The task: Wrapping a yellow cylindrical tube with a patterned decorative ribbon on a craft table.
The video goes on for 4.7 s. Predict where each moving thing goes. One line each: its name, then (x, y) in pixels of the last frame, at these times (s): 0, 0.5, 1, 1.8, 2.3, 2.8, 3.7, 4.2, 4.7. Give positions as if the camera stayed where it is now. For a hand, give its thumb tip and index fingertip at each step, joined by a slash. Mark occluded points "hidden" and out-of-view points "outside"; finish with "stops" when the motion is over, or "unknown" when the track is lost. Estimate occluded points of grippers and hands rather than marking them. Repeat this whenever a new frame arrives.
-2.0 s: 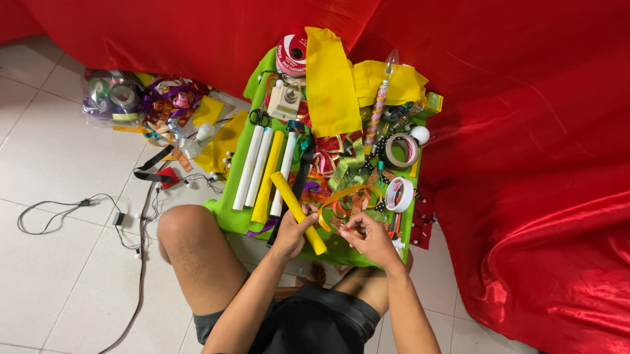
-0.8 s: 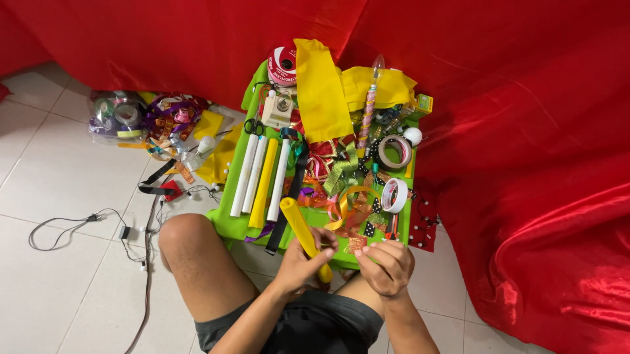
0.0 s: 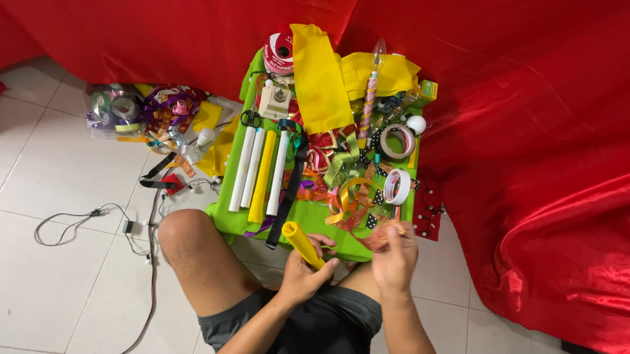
yellow tube: (306, 249) (310, 258) (316, 253) (323, 249) (320, 243) (331, 255) (334, 235) (326, 238) (326, 238)
red-gold glitter ribbon: (375, 239) (433, 306) (368, 277) (356, 252) (358, 250) (356, 238) (373, 246) stops
left hand: (334, 263)/(322, 257) (338, 273)/(322, 268) (332, 264)/(333, 254) (330, 269)/(322, 248) (321, 260)/(318, 243) (325, 276)/(332, 247) (301, 267)/(295, 242) (293, 257)/(288, 246) (297, 257)/(290, 246)
right hand: (391, 232)/(395, 230) (463, 300)/(466, 297) (380, 264)/(391, 261) (357, 257)/(362, 244) (360, 255)/(366, 243) (364, 237)/(369, 234) (399, 222)/(401, 219) (392, 227)/(395, 222) (393, 227)/(396, 223)

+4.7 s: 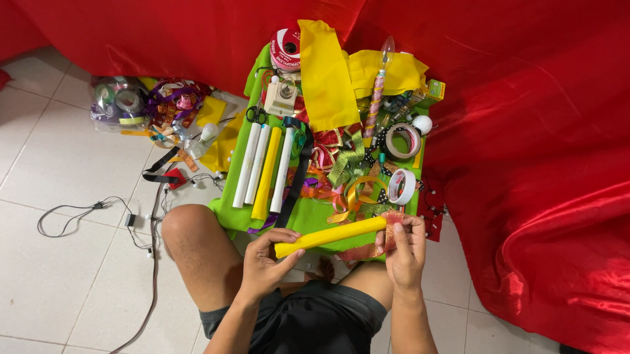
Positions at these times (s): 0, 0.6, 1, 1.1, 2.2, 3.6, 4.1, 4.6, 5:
yellow tube: (331, 236) (298, 233) (279, 255) (296, 264) (311, 278) (310, 256) (322, 273) (316, 265) (312, 269)
red-gold glitter ribbon: (379, 246) (366, 245) (349, 274) (350, 273) (329, 249) (336, 250) (341, 248) (327, 228) (321, 231)
left hand: (301, 255)/(294, 243) (269, 240)/(267, 212) (276, 231)/(283, 218) (300, 243)/(306, 220) (311, 249)/(328, 244) (328, 265)/(324, 253) (335, 277)/(335, 271) (330, 271)/(336, 246) (325, 271)/(329, 245)
right hand: (398, 227)/(402, 223) (370, 240)/(368, 233) (365, 253)/(366, 247) (362, 253)/(364, 245) (325, 249)/(329, 245) (346, 243)/(350, 238) (349, 246)/(352, 239) (360, 211)/(348, 196) (368, 159)/(376, 158)

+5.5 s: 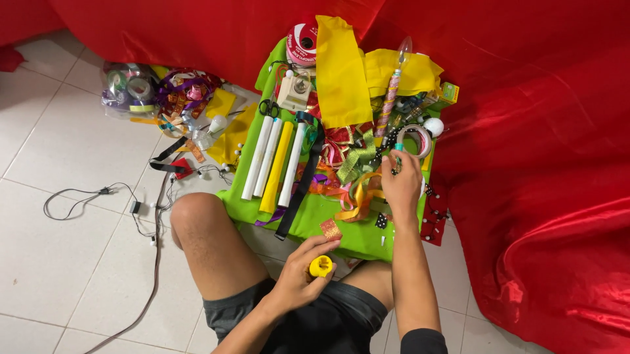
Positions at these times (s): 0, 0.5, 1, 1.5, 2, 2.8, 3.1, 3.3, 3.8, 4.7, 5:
yellow tube: (320, 266) (324, 264) (322, 263) (322, 263) (322, 263) (322, 262) (322, 262) (321, 263) (320, 262) (311, 192) (321, 187)
red-gold glitter ribbon: (331, 229) (332, 230) (331, 229) (331, 230) (331, 230) (332, 230) (332, 230) (332, 230) (330, 229) (318, 201) (315, 211)
red-gold glitter ribbon: (375, 177) (385, 172) (383, 180) (381, 173) (382, 172) (373, 175) (373, 173) (371, 175) (374, 175) (366, 178) (360, 180)
teal bulb socket with wires: (399, 148) (414, 157) (410, 158) (405, 164) (403, 172) (404, 177) (405, 173) (403, 175) (406, 175) (398, 179) (394, 181)
left hand: (332, 269)/(338, 244) (336, 268)/(342, 245) (334, 266)/(340, 243) (334, 266)/(339, 243) (334, 265)/(339, 243) (334, 265)/(340, 244) (334, 265)/(340, 244) (333, 266)/(339, 244) (332, 266)/(338, 243) (331, 179)/(329, 157) (341, 181)/(334, 163)
right hand: (385, 160)/(392, 153) (404, 166)/(412, 147) (400, 164)/(403, 151) (401, 169)/(402, 158) (393, 177)/(404, 170) (384, 176)/(398, 183) (391, 170)/(395, 170) (389, 174)/(388, 167) (392, 170)/(392, 157) (385, 175)/(382, 168) (374, 176)/(379, 174)

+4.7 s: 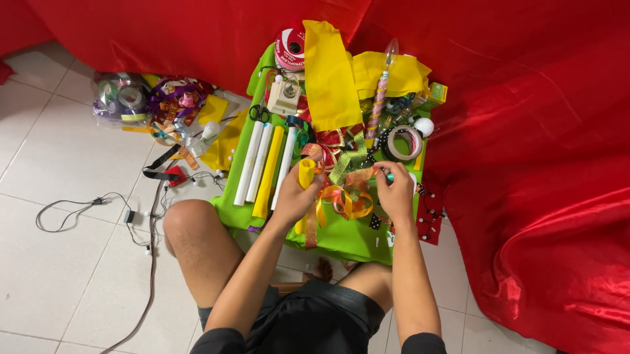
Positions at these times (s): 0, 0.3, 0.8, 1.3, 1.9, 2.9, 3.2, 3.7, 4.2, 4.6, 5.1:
yellow tube: (303, 193) (314, 187) (329, 189) (323, 186) (350, 229) (348, 233) (344, 233) (334, 236) stops
red-gold glitter ribbon: (312, 202) (310, 212) (311, 183) stops
red-gold glitter ribbon: (359, 177) (354, 178) (353, 182) (350, 187) (362, 181) stops
teal bulb socket with wires: (390, 177) (386, 179) (380, 182) (401, 178) (406, 222) (371, 228) (369, 227) (371, 232) (370, 234) hidden hidden
left hand: (323, 179)/(321, 157) (334, 181)/(327, 163) (344, 186)/(343, 170) (335, 181)/(332, 162) (355, 236)/(352, 221) (353, 241)/(351, 223) (351, 242)/(350, 223) (350, 243)/(350, 224) (350, 244)/(351, 228) (348, 246)/(354, 231) (347, 243)/(355, 231)
right hand: (378, 173)/(375, 167) (367, 174)/(372, 172) (357, 178)/(365, 175) (398, 184)/(400, 173) (403, 231)/(412, 216) (368, 235)/(363, 218) (367, 237)/(368, 227) (368, 240)/(367, 233) (366, 242)/(366, 239) (360, 243)/(370, 246) (357, 244)/(372, 248)

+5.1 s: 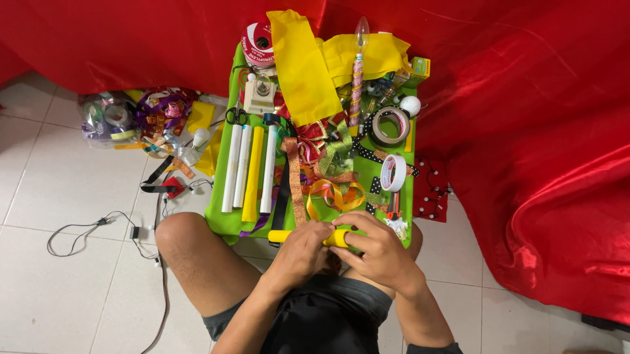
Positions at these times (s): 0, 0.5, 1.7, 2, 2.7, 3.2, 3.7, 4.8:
yellow tube: (309, 237) (306, 235) (304, 234) (295, 238) (291, 236) (285, 230) (283, 227) (280, 237)
left hand: (328, 243)/(333, 231) (327, 240)/(332, 231) (325, 245)/(326, 236) (317, 252)/(321, 235) (317, 239)/(319, 227) (318, 228)/(320, 225) (316, 222)/(318, 222) (306, 235)/(306, 230)
right hand: (333, 246)/(349, 247) (334, 246)/(345, 247) (328, 267)/(333, 250) (327, 255)/(335, 249) (323, 241)/(333, 239) (323, 250)/(331, 242) (321, 245)/(327, 237) (336, 243)/(351, 239)

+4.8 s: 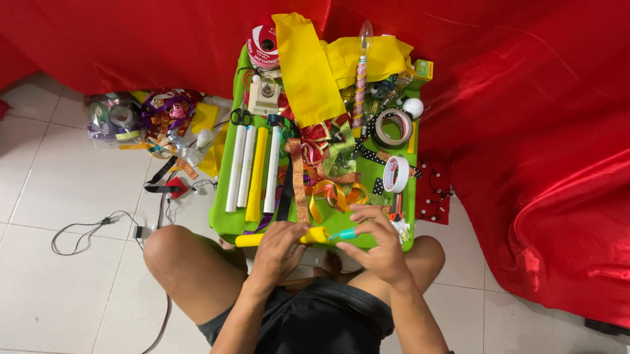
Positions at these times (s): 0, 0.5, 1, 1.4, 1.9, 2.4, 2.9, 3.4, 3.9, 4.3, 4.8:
yellow tube: (282, 238) (298, 244) (297, 250) (303, 250) (300, 252) (297, 255) (297, 258) (296, 258) (295, 258) (301, 255) (308, 242)
teal bulb socket with wires: (345, 235) (379, 230) (344, 264) (359, 256) (346, 247) (340, 247) (337, 249) (337, 249) (370, 194) (372, 153) (372, 153)
left hand: (308, 235)/(308, 231) (318, 249)/(308, 239) (314, 262)/(317, 246) (322, 258)/(318, 240) (322, 258)/(318, 240) (319, 263)/(319, 243) (320, 264)/(319, 245) (322, 263)/(318, 244) (317, 261)/(312, 243) (314, 263)/(308, 244) (301, 233)/(295, 215)
right hand: (339, 244)/(353, 240) (371, 232)/(385, 219) (329, 264)/(334, 261) (338, 260)/(336, 242) (345, 260)/(351, 238) (349, 254)/(345, 242) (344, 256)/(338, 240) (347, 256)/(346, 245) (382, 208)/(384, 195) (376, 200)/(378, 185) (320, 278)/(316, 254)

